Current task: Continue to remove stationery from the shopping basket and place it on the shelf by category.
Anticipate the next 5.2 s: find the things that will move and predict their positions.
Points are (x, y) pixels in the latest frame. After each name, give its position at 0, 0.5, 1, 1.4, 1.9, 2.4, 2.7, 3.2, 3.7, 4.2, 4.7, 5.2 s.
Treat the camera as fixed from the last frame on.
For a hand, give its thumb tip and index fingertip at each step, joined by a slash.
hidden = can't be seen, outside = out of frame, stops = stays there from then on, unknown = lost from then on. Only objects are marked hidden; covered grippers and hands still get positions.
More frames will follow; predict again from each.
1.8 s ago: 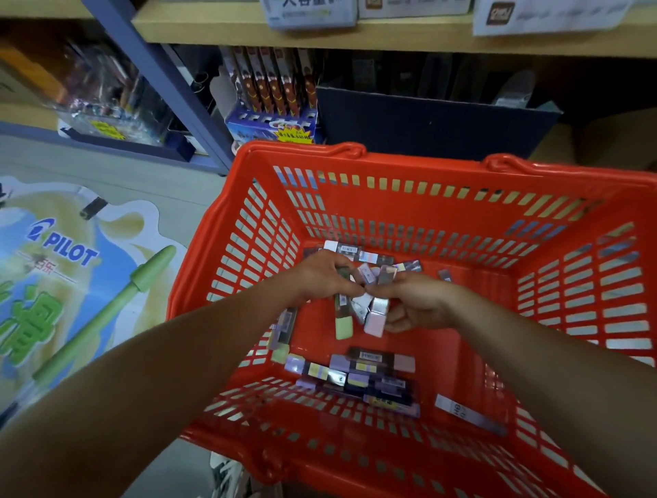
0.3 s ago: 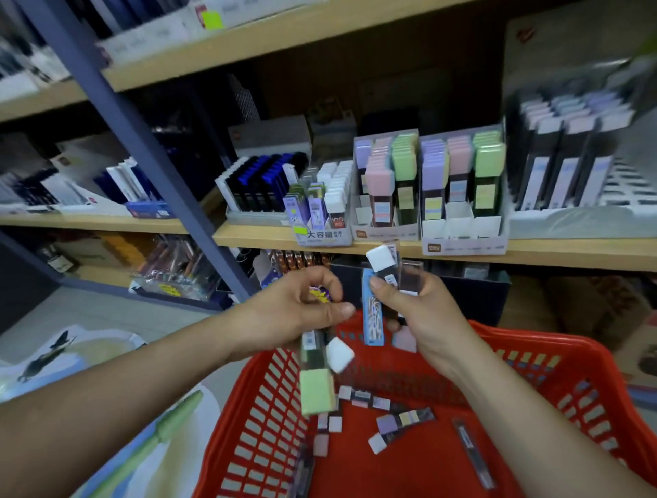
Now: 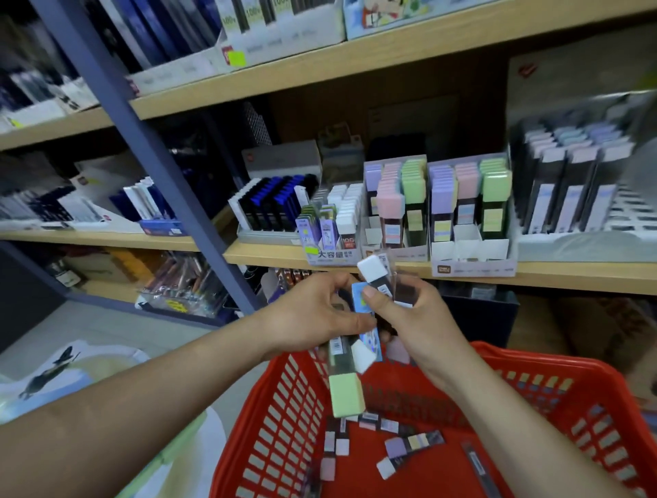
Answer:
blue patterned lead refill case: (365, 318) (346, 232) (361, 245) (306, 197) (319, 232) (318, 232) (319, 233) hidden hidden hidden hidden hidden
green-capped lead refill case: (344, 375) (355, 305) (357, 331) (364, 294) (352, 290) (361, 282) (349, 279) (352, 251) (374, 200) (370, 203) (379, 187) (411, 194)
white-capped lead refill case: (361, 353) hidden hidden hidden hidden hidden hidden hidden (395, 205) (409, 202) (439, 203) (486, 199)
white-capped lead refill case: (378, 281) (372, 293) hidden hidden hidden hidden hidden hidden hidden hidden hidden (522, 193)
pink-and-blue-capped lead refill case: (402, 323) (400, 336) (386, 345) (400, 324) (386, 321) (389, 318) (384, 315) (396, 296) (413, 257) (414, 263) (453, 258) (515, 247)
left hand: (378, 316)/(374, 305) (357, 232)/(348, 229) (379, 244)/(369, 244) (310, 184)/(316, 165) (324, 217)/(330, 205) (324, 216)/(324, 207) (327, 222)/(328, 209) (340, 245)/(359, 206) (373, 223)/(381, 205) (379, 222)/(389, 217) (375, 164)/(374, 152) (418, 173)/(436, 157)
right hand: (364, 286)/(363, 280) (372, 274)/(336, 293) (350, 295)/(333, 307) (365, 280)/(347, 284) (352, 276)/(337, 279) (363, 270)/(352, 270) (354, 278)/(343, 275) (368, 243)/(361, 249) (377, 211)/(371, 203) (368, 223)/(381, 227) (410, 223)/(413, 224) (471, 208)/(474, 205)

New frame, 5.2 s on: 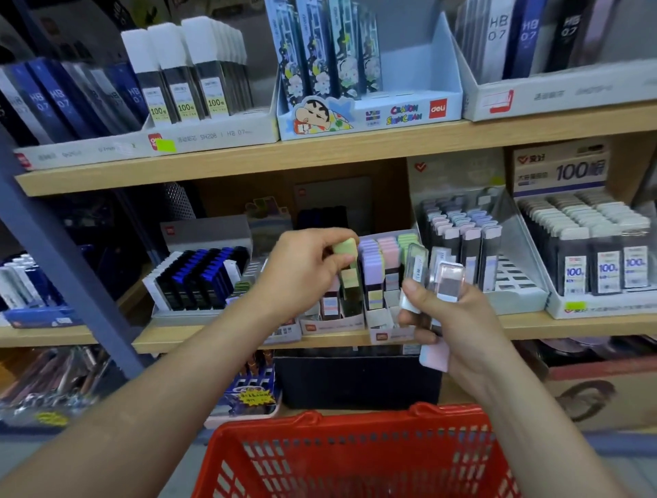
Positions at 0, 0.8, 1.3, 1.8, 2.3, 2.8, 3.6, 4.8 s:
white-capped lead refill case: (414, 277) (396, 280) (387, 292) (252, 233) (249, 262) (267, 273) (270, 268) (270, 268)
clear gray lead refill case: hidden hidden hidden (382, 275) (340, 300) (329, 312) (318, 301) (239, 251)
white-capped lead refill case: (438, 269) (432, 275) (416, 277) (397, 279) (360, 300) (344, 306) (357, 288) (313, 301)
pink-and-blue-capped lead refill case: (441, 316) (443, 318) (433, 307) (408, 314) (368, 327) (358, 336) (363, 323) (328, 333)
left hand: (351, 252)/(365, 237) (351, 254)/(354, 250) (385, 298)/(385, 271) (251, 227)/(251, 203) (243, 249)/(250, 237) (267, 266)/(270, 257) (278, 246)/(287, 250) (234, 241)/(228, 228)
right hand: (401, 283)/(403, 280) (399, 295)/(402, 286) (387, 282)/(388, 282) (366, 281)/(374, 288) (331, 290)/(333, 293) (325, 302)/(321, 310) (319, 302)/(331, 292) (292, 300)/(284, 297)

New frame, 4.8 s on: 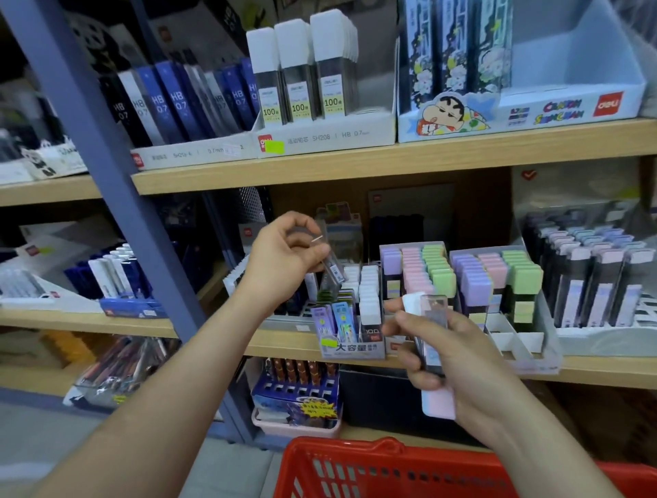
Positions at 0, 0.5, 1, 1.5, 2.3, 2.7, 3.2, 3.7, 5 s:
clear gray lead refill case: (328, 259) (327, 285) (327, 290) hidden hidden hidden hidden hidden hidden
white-capped lead refill case: (417, 320) (410, 316) (406, 323) (391, 300) (345, 256) (344, 274) (350, 286) (353, 280) hidden
pink-and-blue-capped lead refill case: (436, 359) (432, 360) (433, 364) (450, 358) (445, 345) (430, 348) (441, 346) (449, 346) (416, 318)
left hand: (324, 247)/(320, 234) (328, 277)/(334, 267) (310, 275)/(329, 275) (395, 277)/(396, 265) (329, 242)/(338, 227) (337, 260)/(353, 251) (352, 281)/(354, 271) (344, 266)/(353, 267) (411, 285)/(414, 282)
right hand: (394, 318)/(383, 313) (391, 327)/(376, 315) (393, 323)/(372, 322) (414, 291)/(394, 307) (430, 309)/(403, 290) (410, 292)/(394, 268) (422, 329)/(384, 309) (418, 305)/(394, 299) (412, 302)/(404, 302)

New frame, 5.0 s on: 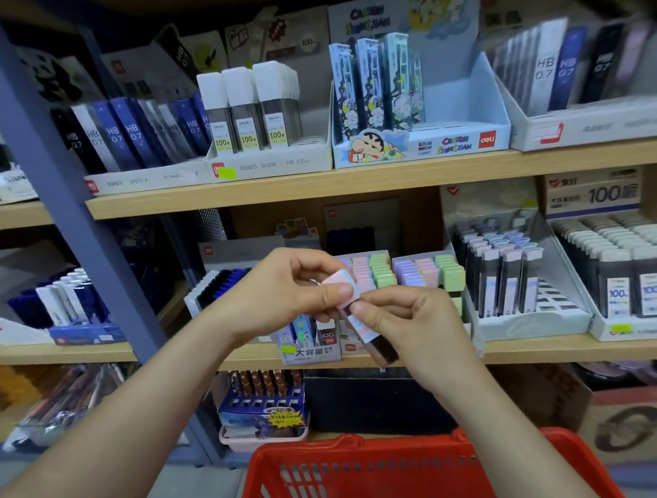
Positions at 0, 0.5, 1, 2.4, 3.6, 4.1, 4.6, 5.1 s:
pink-and-blue-capped lead refill case: (361, 318) (384, 260) (429, 292) stops
left hand: (348, 289)/(353, 286) (368, 246)/(379, 230) (441, 270)/(438, 273) (439, 373)/(442, 384) outside outside outside outside
right hand: (350, 304)/(344, 304) (501, 285)/(491, 274) (469, 333)/(468, 328) (431, 446)/(426, 457) outside outside outside outside

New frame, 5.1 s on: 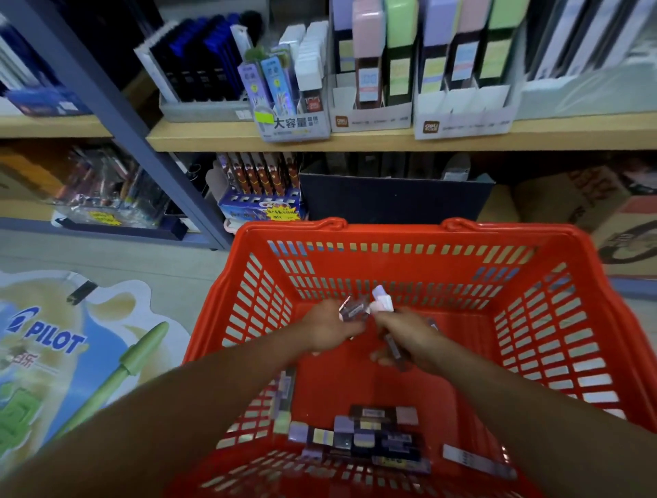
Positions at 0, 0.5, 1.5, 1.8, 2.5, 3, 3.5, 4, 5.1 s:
white-capped lead refill case: hidden (336, 205) (363, 86) (380, 71) outside (257, 25) (276, 37) (288, 37) hidden
white-capped lead refill case: hidden hidden (367, 137) (386, 126) (371, 105) (338, 115) (332, 114) (329, 104) (316, 38)
white-capped lead refill case: hidden (382, 195) (425, 58) (449, 58) (437, 54) (394, 69) (385, 65) (385, 55) outside
purple-capped lead refill case: (381, 298) (372, 174) (419, 6) (439, 3) (416, 10) (372, 27) (361, 28) (359, 15) outside
pink-capped lead refill case: hidden (360, 234) (407, 132) (427, 133) (407, 124) (374, 134) (367, 131) (364, 123) (375, 49)
pink-and-blue-capped lead refill case: hidden (303, 225) (380, 183) (400, 177) (390, 163) (359, 167) (352, 165) (350, 162) (351, 86)
left hand: (361, 323)/(354, 327) (331, 200)/(339, 209) (358, 86)/(392, 56) (376, 87)/(392, 56) outside outside (268, 11)/outside (277, 28)/(287, 28) (303, 67)/outside
right hand: (368, 309)/(374, 325) (324, 200)/(315, 196) (354, 79)/(345, 93) (373, 64)/(367, 93) (357, 80)/(361, 55) (324, 94)/(324, 72) (318, 94)/(318, 86) (315, 85)/(312, 71) outside

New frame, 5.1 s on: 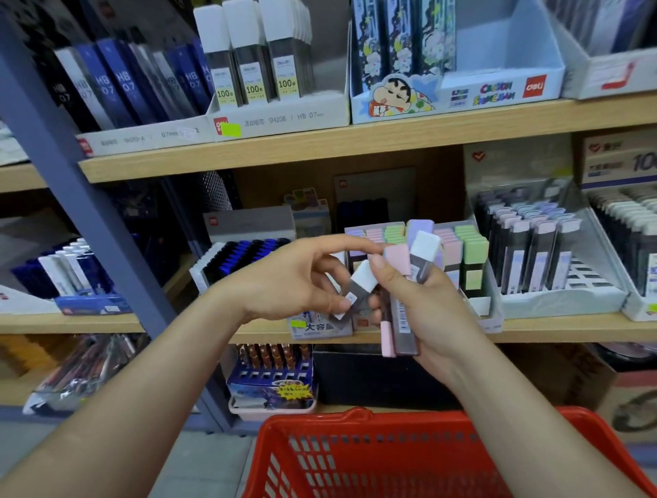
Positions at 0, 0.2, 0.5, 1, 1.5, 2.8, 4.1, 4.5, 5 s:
white-capped lead refill case: (355, 290) (334, 266) (334, 287) (337, 299) (337, 302) hidden hidden hidden hidden
white-capped lead refill case: (422, 257) (456, 257) (449, 273) (444, 278) (415, 297) (370, 273) (413, 246) (413, 244) hidden
purple-capped lead refill case: (418, 234) (452, 235) (444, 250) (436, 258) (401, 281) (406, 279) (436, 267) (439, 272) (439, 279)
pink-capped lead refill case: (401, 300) (431, 299) (427, 317) (424, 322) (414, 347) (433, 348) (522, 317) (534, 316) (530, 315)
pink-and-blue-capped lead refill case: (386, 323) (415, 316) (412, 332) (409, 341) (407, 378) (440, 389) (529, 341) (508, 323) (504, 312)
left hand: (345, 307)/(378, 256) (332, 273)/(348, 246) (336, 287)/(338, 278) (340, 295)/(337, 278) (341, 290)/(336, 288) (423, 268)/(409, 300) (447, 241)/(431, 243) (445, 240)/(432, 245) (445, 262)/(440, 235)
right hand: (371, 256)/(365, 258) (410, 247)/(395, 251) (402, 267)/(390, 269) (396, 274)/(386, 277) (371, 312)/(358, 308) (392, 339)/(381, 328) (494, 312)/(467, 294) (491, 290)/(476, 288) (495, 283)/(480, 276)

